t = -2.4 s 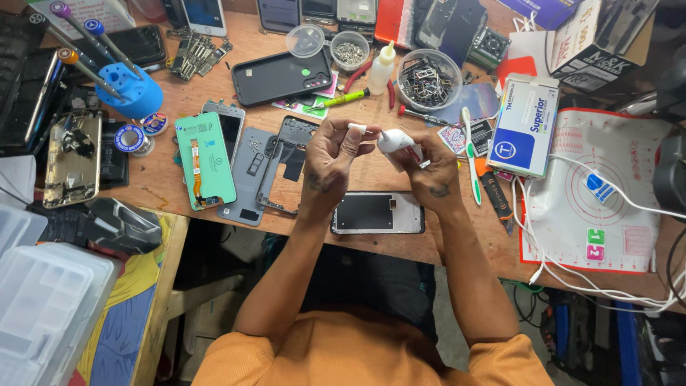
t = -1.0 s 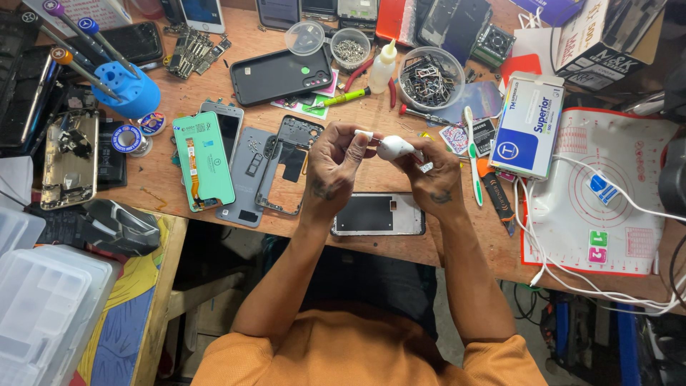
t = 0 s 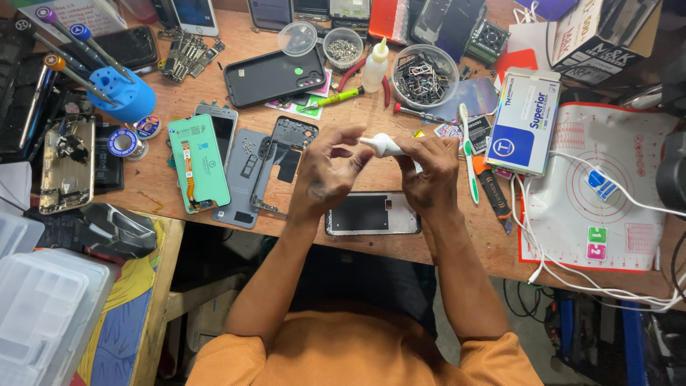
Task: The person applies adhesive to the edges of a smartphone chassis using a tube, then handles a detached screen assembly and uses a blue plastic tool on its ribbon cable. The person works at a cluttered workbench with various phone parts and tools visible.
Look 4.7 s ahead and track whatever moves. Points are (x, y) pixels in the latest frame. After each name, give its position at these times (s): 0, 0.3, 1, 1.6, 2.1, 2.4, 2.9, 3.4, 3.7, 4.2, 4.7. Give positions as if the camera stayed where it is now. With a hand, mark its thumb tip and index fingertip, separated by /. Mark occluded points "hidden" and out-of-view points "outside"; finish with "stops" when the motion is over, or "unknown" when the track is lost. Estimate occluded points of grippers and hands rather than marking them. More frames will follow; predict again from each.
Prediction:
white glue tube: (390, 147) (387, 149) (380, 163) (373, 158) (362, 156) (352, 148) (351, 149) (351, 148) (354, 150) (369, 145) (369, 145)
small white tube cap: (366, 140) (369, 146) hidden hidden hidden (345, 137) (342, 133) (338, 134) (339, 135) (348, 132) (348, 132)
green-backed phone screen with ribbon cable: (198, 163) (198, 163) (198, 163) (198, 163) (198, 163) (198, 163) (198, 160) (197, 159) (195, 161) (264, 147) (391, 173)
left hand: (372, 149)/(362, 129) (368, 140)/(358, 152) (358, 155)/(357, 157) (363, 141)/(362, 144) (355, 139)/(352, 140) (332, 142)/(319, 125) (234, 173)/(160, 150) (228, 177)/(158, 149) (223, 177)/(156, 151) (290, 181)/(223, 139) (406, 214)/(358, 151)
right hand: (393, 151)/(394, 140) (395, 153)/(390, 144) (389, 163)/(390, 148) (383, 160)/(386, 143) (374, 161)/(377, 154) (368, 149)/(375, 146) (360, 156)/(367, 143) (363, 152)/(370, 143) (365, 153)/(372, 146) (370, 161)/(377, 148) (400, 176)/(389, 162)

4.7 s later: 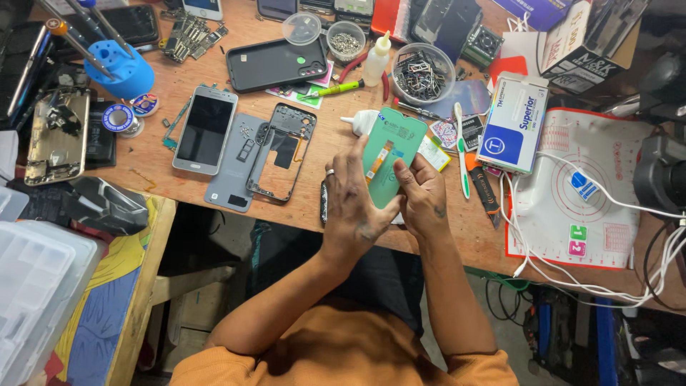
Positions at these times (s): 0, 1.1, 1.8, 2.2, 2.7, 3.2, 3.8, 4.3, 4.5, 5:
green-backed phone screen with ribbon cable: (390, 161) (392, 200) (388, 202) (387, 203) (389, 202) (389, 202) (389, 203) (383, 202) stops
left hand: (404, 199)/(363, 133) (384, 159)/(389, 158) (380, 160)/(386, 158) (378, 162)/(384, 160) (379, 162)/(383, 163) (378, 162)/(382, 163) (378, 163)/(383, 165) (371, 162)/(375, 162) stops
right hand: (399, 164)/(389, 150) (405, 199)/(399, 183) (400, 200)/(391, 189) (398, 202)/(391, 189) (398, 204)/(391, 188) (396, 203)/(391, 190) (398, 203)/(392, 193) (388, 204)/(382, 196) stops

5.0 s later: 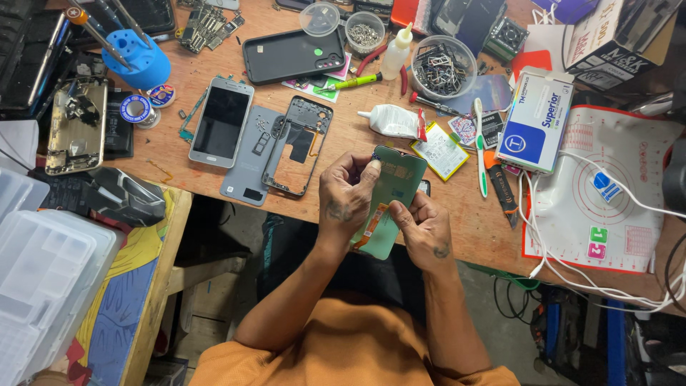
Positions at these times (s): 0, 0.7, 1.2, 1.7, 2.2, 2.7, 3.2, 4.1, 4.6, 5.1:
green-backed phone screen with ribbon cable: (388, 202) (390, 203) (390, 203) (389, 207) (387, 207) (386, 206) (385, 208) (330, 179) (283, 178) (306, 189)
left hand: (378, 160)/(382, 162) (380, 162)/(384, 163) (379, 162)/(384, 164) (382, 164)/(387, 164) (380, 164)/(384, 164) (378, 162)/(382, 165) (376, 163)/(382, 163) (302, 151)/(319, 164) (254, 153)/(276, 164) (285, 156)/(303, 172)
right hand: (392, 203)/(387, 195) (395, 207)/(388, 194) (392, 207)/(387, 196) (396, 209)/(390, 197) (394, 209)/(387, 196) (391, 208)/(386, 195) (392, 207)/(388, 202) (364, 39)/(379, 18) unknown

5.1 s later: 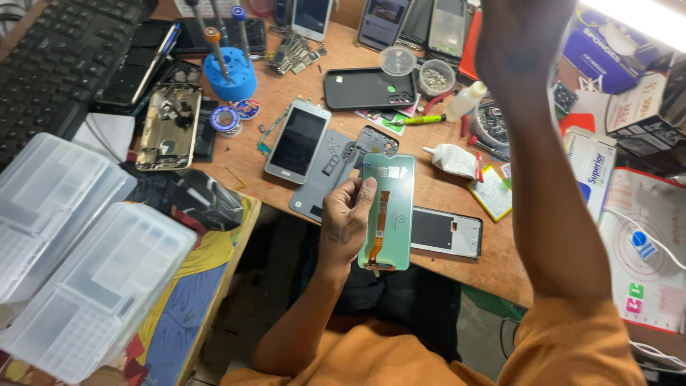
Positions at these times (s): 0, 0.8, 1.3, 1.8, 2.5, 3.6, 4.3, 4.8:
green-backed phone screen with ribbon cable: (387, 211) (439, 253) (442, 259) (445, 264) (446, 264) (445, 221) (437, 216) (436, 216)
small blue plastic tool: hidden (484, 238) (472, 224) (469, 224) (466, 226) (457, 177) (447, 173) (447, 173)
left hand: (374, 179)/(384, 196) (449, 222)/(445, 227) (452, 229)/(451, 232) (458, 230)/(455, 235) (457, 226)/(452, 236) (449, 180)/(443, 194) (440, 175)/(441, 188) (439, 175)/(440, 186)

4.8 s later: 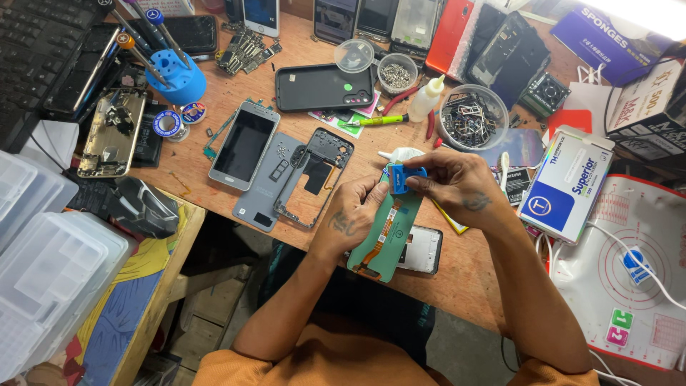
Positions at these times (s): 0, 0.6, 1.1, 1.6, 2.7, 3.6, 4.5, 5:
left hand: (388, 182)/(395, 193) (388, 182)/(395, 197) (382, 178)/(390, 196) (377, 178)/(387, 197) (377, 180)/(386, 199) (373, 182)/(378, 203) (373, 181)/(380, 202) (374, 180)/(384, 199)
right hand: (409, 184)/(406, 167) (407, 185)/(405, 167) (403, 183)/(402, 165) (405, 175)/(403, 158) (401, 170)/(402, 155) (401, 171)/(402, 156) (397, 178)/(398, 157) (397, 178)/(397, 161)

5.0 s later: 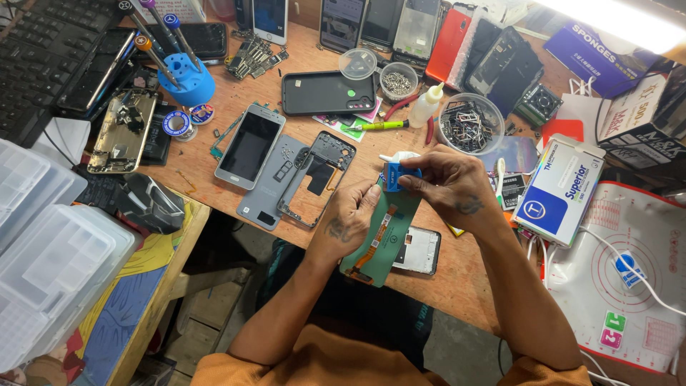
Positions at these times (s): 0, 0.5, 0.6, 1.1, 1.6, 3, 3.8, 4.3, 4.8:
small blue plastic tool: (399, 177) (399, 179) (399, 180) (397, 178) (399, 170) (399, 165) (398, 163) (400, 162) (402, 158)
right hand: (402, 181)/(402, 165) (402, 184)/(400, 166) (403, 185)/(401, 166) (404, 181)/(400, 165) (406, 174)/(404, 161) (406, 169)/(407, 158) (406, 167)/(407, 155) (406, 166)/(409, 155) (408, 163)/(412, 152)

